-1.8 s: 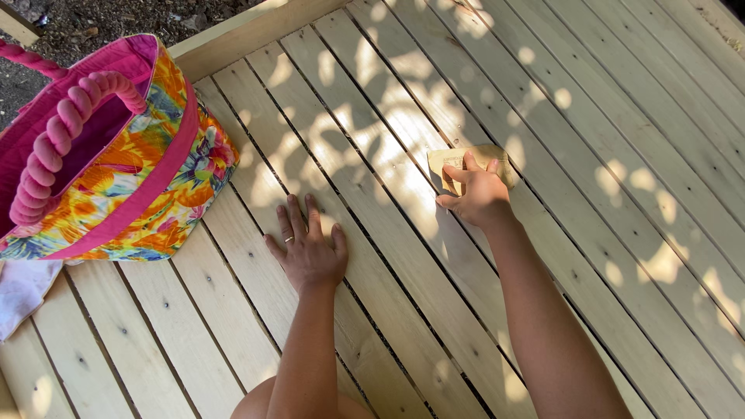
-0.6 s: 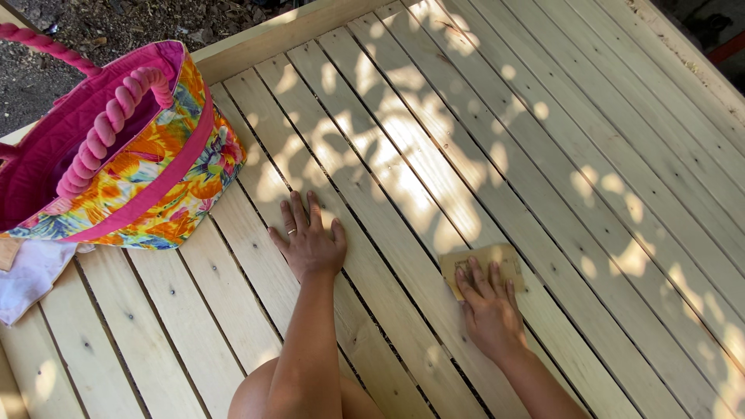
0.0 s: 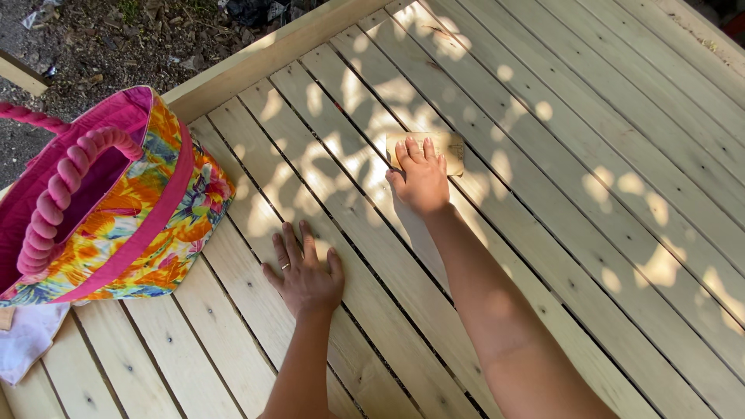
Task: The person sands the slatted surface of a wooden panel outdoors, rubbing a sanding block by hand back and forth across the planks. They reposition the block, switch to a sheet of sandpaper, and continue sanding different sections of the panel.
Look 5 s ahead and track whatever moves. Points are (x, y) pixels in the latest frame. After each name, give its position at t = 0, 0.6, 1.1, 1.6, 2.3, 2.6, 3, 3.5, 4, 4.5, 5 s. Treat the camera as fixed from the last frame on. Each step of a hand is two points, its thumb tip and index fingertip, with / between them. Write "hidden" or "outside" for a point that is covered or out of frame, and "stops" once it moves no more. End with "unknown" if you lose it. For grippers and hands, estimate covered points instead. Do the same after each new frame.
tan-backed sandpaper sheet: (425, 154) (493, 313) (462, 209) (522, 260) (552, 336) (498, 231) (505, 244) (535, 294) (554, 305) (489, 223) (501, 271)
left hand: (330, 252)/(301, 222) (329, 249)/(300, 219) (322, 247)/(296, 218) (383, 253)/(363, 217) (376, 251)/(356, 216) (375, 248)/(354, 213) (374, 250)/(353, 216) stops
right hand: (389, 173)/(399, 145) (474, 345)/(459, 305) (438, 233)/(435, 208) (492, 275)/(494, 247) (515, 332)/(517, 300) (466, 251)/(467, 229) (474, 259)/(473, 236) (502, 301)/(503, 278) (525, 323)/(520, 295) (458, 237)/(457, 215) (468, 284)/(471, 257)

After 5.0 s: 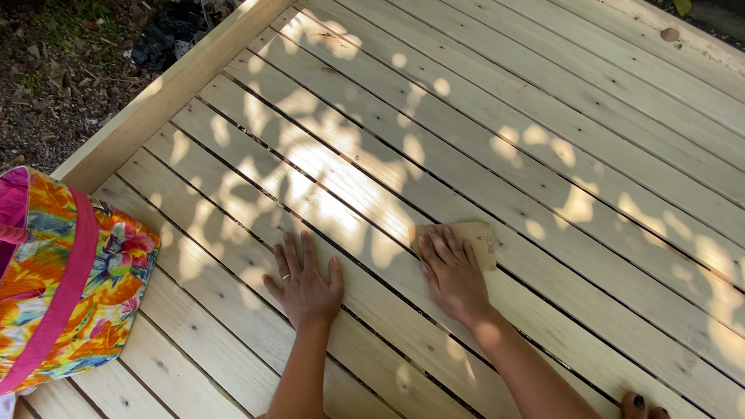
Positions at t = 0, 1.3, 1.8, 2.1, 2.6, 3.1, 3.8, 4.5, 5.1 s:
tan-backed sandpaper sheet: (454, 247) (455, 195) (447, 187) (410, 156) (497, 200) (489, 200) stops
left hand: (333, 261)/(304, 233) (332, 258)/(302, 230) (331, 263)/(301, 233) (330, 264)/(301, 235) (407, 204)/(402, 176) (407, 185)/(400, 174) (403, 180)/(404, 172) (405, 172)/(402, 172) (405, 177)/(404, 164)
right hand: (426, 267)/(424, 241) (436, 224)/(430, 198) (421, 213)/(418, 186) (390, 181)/(388, 157) (471, 212)/(476, 188) (461, 216)/(467, 191) stops

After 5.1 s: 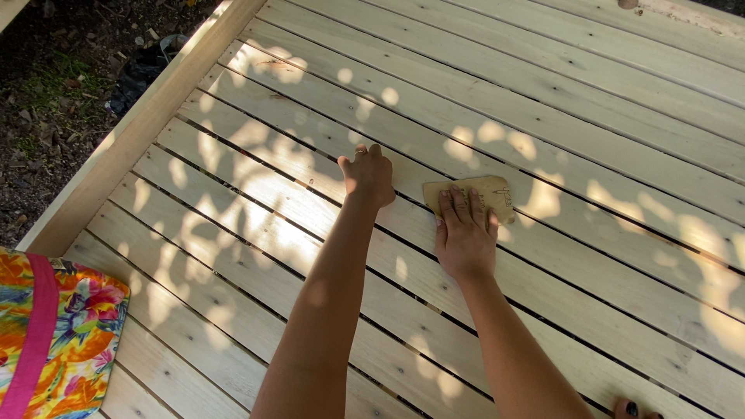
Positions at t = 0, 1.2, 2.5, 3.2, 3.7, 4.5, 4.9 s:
tan-backed sandpaper sheet: (468, 200) (468, 199) (471, 200) (484, 201) stops
left hand: (380, 188)/(377, 174) (392, 192)/(384, 178) (343, 238)/(325, 210) (350, 238)/(331, 208) stops
right hand: (443, 222)/(445, 195) (443, 222)/(445, 194) (459, 198)/(448, 194) (405, 185)/(404, 186) (412, 182)/(409, 182) stops

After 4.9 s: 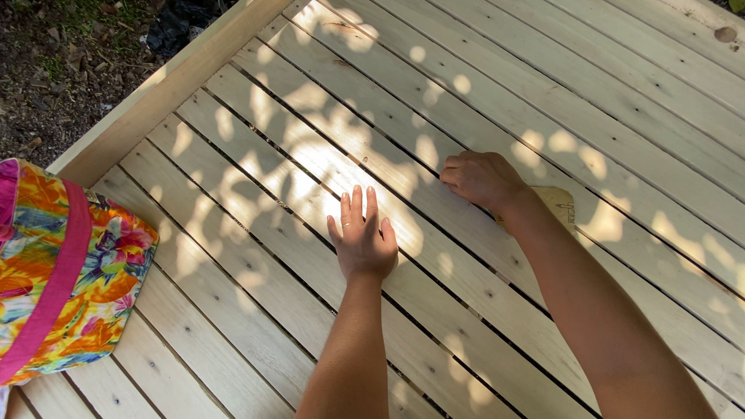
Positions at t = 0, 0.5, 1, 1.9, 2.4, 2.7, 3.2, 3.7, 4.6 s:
tan-backed sandpaper sheet: (536, 212) (536, 212) (536, 212) (452, 201) (455, 178) (467, 177) (628, 253) outside (623, 169)
left hand: (384, 225)/(371, 189) (384, 225)/(370, 189) (385, 223)/(354, 192) (382, 222)/(354, 191) (376, 225)/(349, 193) (371, 223)/(344, 193) (450, 230)/(433, 181) outside/(719, 38) (607, 183)/(627, 154)
right hand: (452, 184)/(449, 183) (457, 176)/(439, 175) (395, 224)/(387, 201) (431, 220)/(430, 193) (428, 185)/(436, 156) (441, 189)/(443, 160) (611, 266)/(601, 281) outside outside

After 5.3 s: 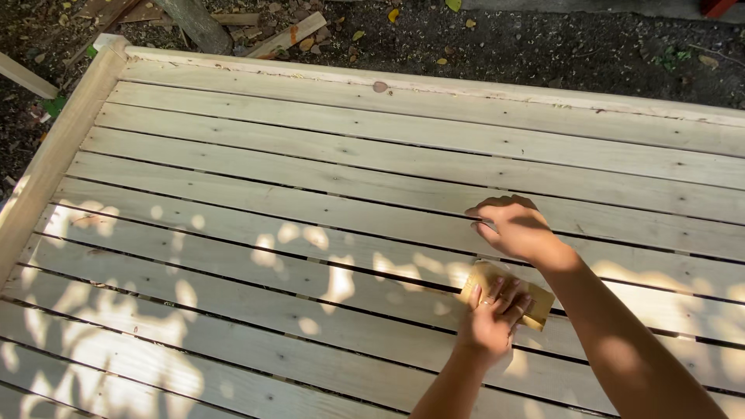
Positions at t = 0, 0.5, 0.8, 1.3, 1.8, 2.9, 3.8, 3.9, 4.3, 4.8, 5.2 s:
tan-backed sandpaper sheet: (508, 294) (360, 247) (470, 278) (486, 279) (306, 249) (524, 246) (643, 277) (556, 257) (612, 269) (642, 280) (648, 281)
left hand: (515, 318)/(523, 290) (379, 267)/(375, 240) (474, 309)/(480, 281) (497, 303)/(508, 276) (328, 260)/(324, 237) (421, 244)/(408, 214) (417, 248)/(407, 219) (418, 247)/(409, 218) (419, 248)/(409, 219) (426, 250)/(415, 219) (424, 251)/(415, 219)
right hand: (481, 225)/(474, 212) (541, 211)/(531, 205) (547, 224)/(537, 218) (616, 234)/(604, 225) (615, 267)/(615, 250) (517, 274)/(530, 238) (623, 282)/(645, 263) (548, 283)/(554, 257) (603, 284)/(617, 258) (626, 287)/(636, 270) (635, 294)/(645, 281)

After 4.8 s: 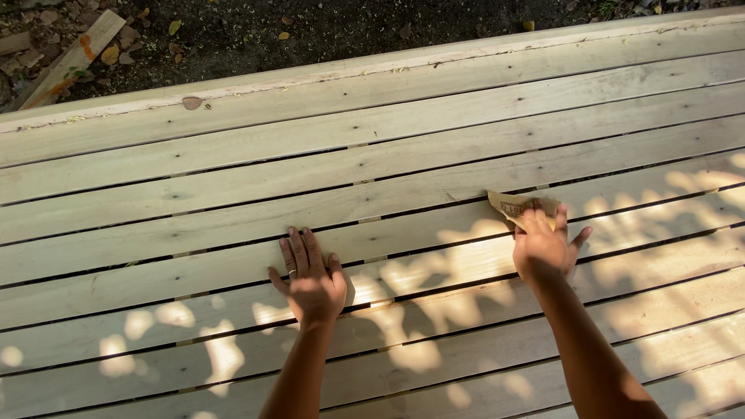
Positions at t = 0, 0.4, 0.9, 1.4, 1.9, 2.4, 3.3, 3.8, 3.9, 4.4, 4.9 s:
tan-backed sandpaper sheet: (525, 212) (532, 207) (413, 191) (379, 209) (416, 208) (308, 230) (454, 209) (454, 204) (452, 199) (448, 193) (448, 187)
left hand: (329, 258)/(304, 231) (327, 260)/(304, 231) (328, 264)/(293, 237) (328, 263)/(297, 235) (332, 261)/(301, 233) (320, 255)/(278, 242) (328, 257)/(294, 235) stops
right hand: (514, 223)/(519, 203) (525, 223)/(530, 208) (417, 217)/(405, 189) (399, 234)/(379, 205) (436, 247)/(411, 210) (327, 254)/(311, 224) (443, 226)/(451, 192) (452, 230)/(455, 205) (450, 223)/(450, 194) (447, 211)/(444, 184) (443, 208)/(445, 182)

